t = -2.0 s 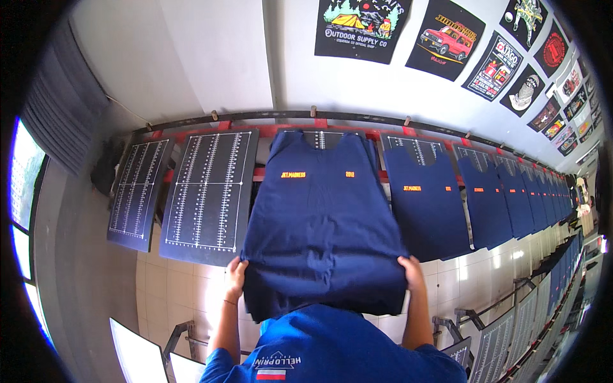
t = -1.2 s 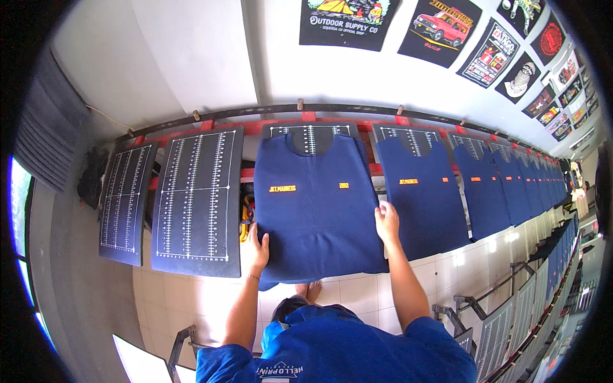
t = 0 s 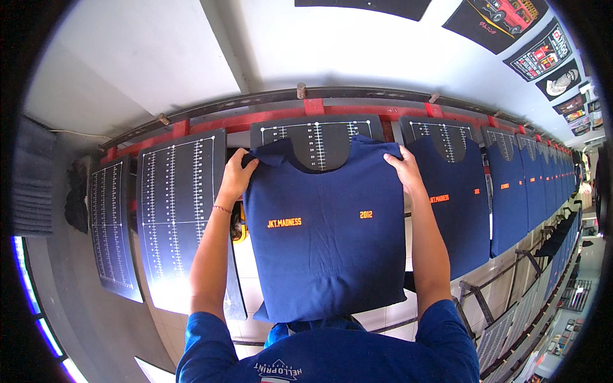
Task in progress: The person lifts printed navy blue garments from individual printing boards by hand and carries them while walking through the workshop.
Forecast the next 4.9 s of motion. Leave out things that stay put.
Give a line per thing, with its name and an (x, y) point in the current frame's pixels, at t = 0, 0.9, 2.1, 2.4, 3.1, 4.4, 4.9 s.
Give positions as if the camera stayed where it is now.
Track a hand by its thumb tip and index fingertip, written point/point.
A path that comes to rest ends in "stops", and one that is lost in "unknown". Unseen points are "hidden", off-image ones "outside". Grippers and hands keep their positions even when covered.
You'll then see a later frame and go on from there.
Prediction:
stack of navy printed shirt panels: (326, 230) (330, 234) (414, 304) (528, 328) (560, 240) (440, 212) (552, 206)
left hand: (258, 160)/(250, 159) (278, 181)/(268, 161) (169, 346)/(154, 300) unknown
right hand: (386, 156)/(386, 149) (386, 168)/(397, 152) (534, 251)/(526, 239) (589, 249)/(589, 232) (585, 209)/(580, 201) (479, 242)/(465, 247) (562, 210)/(554, 197)

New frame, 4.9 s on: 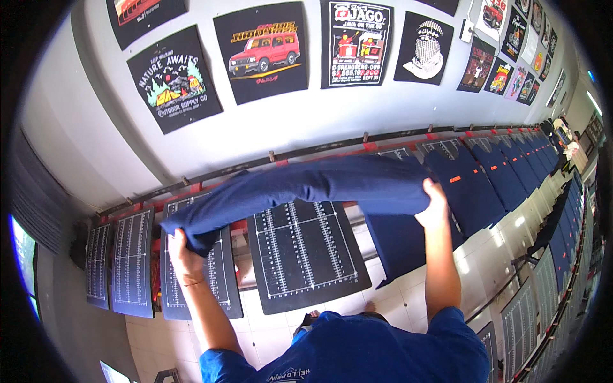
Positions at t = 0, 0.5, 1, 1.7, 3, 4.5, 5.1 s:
stack of navy printed shirt panels: (305, 184) (457, 194) (474, 153) (407, 227) (470, 154) (474, 198) (461, 191)
left hand: (174, 229)/(182, 214) (307, 169)/(303, 159) (391, 142)/(386, 138) (372, 296)/(365, 291) (395, 166)/(386, 155) (459, 242)/(454, 244) (446, 222)/(446, 224)
right hand: (428, 181)/(420, 175) (513, 133)/(505, 121) (519, 130)/(511, 127) (467, 248)/(462, 245) (513, 154)/(506, 149) (508, 207)/(503, 207) (492, 194)/(484, 206)

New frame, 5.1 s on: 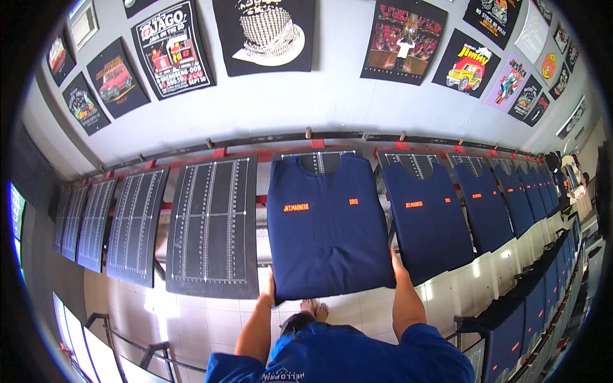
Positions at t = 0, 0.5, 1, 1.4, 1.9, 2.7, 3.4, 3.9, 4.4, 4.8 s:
stack of navy printed shirt panels: (329, 230) (327, 241) (489, 178) (500, 191) (480, 207) (425, 217) (428, 225) (531, 174) (536, 188) (539, 188)
left hand: (272, 267)/(286, 268) (258, 292)/(264, 288) (131, 175)/(152, 131) (444, 140)/(431, 121) (423, 223)/(409, 221) (399, 263)/(385, 258) (391, 283)/(392, 282) (496, 185)/(485, 167) (515, 153)/(508, 150) (524, 177)/(514, 175)
right hand: (392, 245)/(384, 255) (400, 258)/(399, 261) (548, 172)/(540, 155) (535, 154)/(529, 149) (519, 190)/(512, 190) (464, 235)/(462, 238) (474, 245)/(466, 250) (554, 175)/(548, 167) (553, 165)/(549, 161) (553, 174)/(548, 174)

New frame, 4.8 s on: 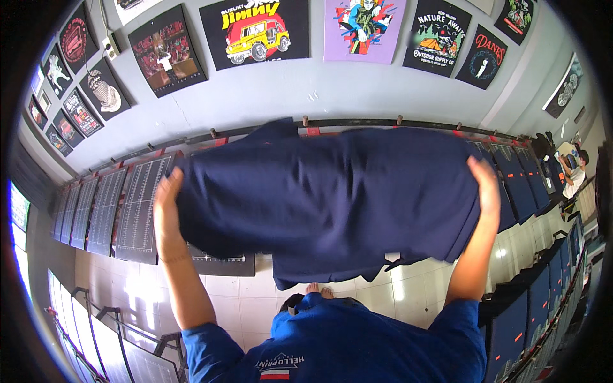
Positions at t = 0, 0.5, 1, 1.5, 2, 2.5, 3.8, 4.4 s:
stack of navy printed shirt panels: (326, 196) (320, 222) (319, 213) (325, 226) (391, 141) (489, 178) (418, 203) (430, 209)
left hand: (173, 176)/(180, 174) (255, 278)/(261, 277) (265, 246)/(272, 246) (260, 280)/(266, 277) (174, 138)/(185, 121) (397, 121)/(389, 119) (382, 238)/(378, 237) (395, 261)/(392, 258)
right hand: (468, 160)/(459, 159) (398, 262)/(393, 259) (382, 228)/(382, 233) (391, 271)/(385, 269) (506, 173)/(497, 155) (540, 156)/(532, 153) (463, 218)/(457, 222) (473, 237)/(465, 239)

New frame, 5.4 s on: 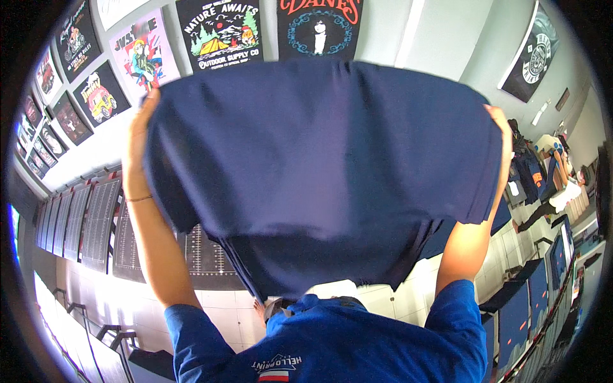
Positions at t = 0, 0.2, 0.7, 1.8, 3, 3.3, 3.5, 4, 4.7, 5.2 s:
stack of navy printed shirt panels: (324, 163) (370, 145) (353, 229) (340, 230) (504, 164) (509, 148) (503, 178) (442, 207) (429, 206) (445, 212)
left hand: (158, 88)/(174, 87) (209, 64)/(221, 63) (282, 266)/(284, 267) (287, 286)/(297, 291) (436, 98)/(423, 103) (471, 96)/(464, 95) (464, 153)/(437, 152) (409, 265)/(406, 263) (398, 247)/(400, 250) (425, 256)/(418, 252)
right hand: (493, 108)/(482, 108) (498, 97)/(485, 96) (425, 240)/(421, 237) (399, 246)/(385, 255) (544, 140)/(538, 139) (543, 136)/(537, 132) (534, 161)/(528, 157) (487, 229)/(480, 230) (468, 209)/(460, 216) (486, 232)/(479, 235)

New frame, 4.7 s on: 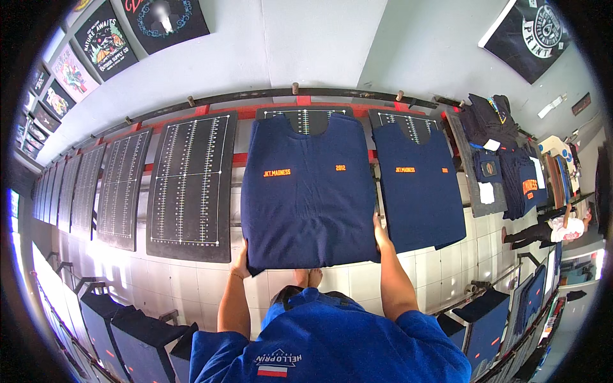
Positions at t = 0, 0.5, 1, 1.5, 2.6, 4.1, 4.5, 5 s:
stack of navy printed shirt panels: (308, 196) (313, 211) (474, 130) (502, 158) (415, 194) (454, 211) (405, 197) (407, 200)
left hand: (244, 240)/(262, 243) (237, 265)/(241, 256) (127, 4)/outside (443, 47)/(438, 51) (369, 260)/(364, 255) (375, 218)/(367, 214) (334, 263)/(331, 264) (336, 259)/(336, 263)
right hand: (376, 213)/(370, 218) (396, 253)/(393, 251) (571, 167)/(564, 147) (556, 132)/(550, 127) (463, 236)/(458, 236) (495, 208)/(490, 207) (453, 242)/(456, 238) (451, 241)/(453, 242)

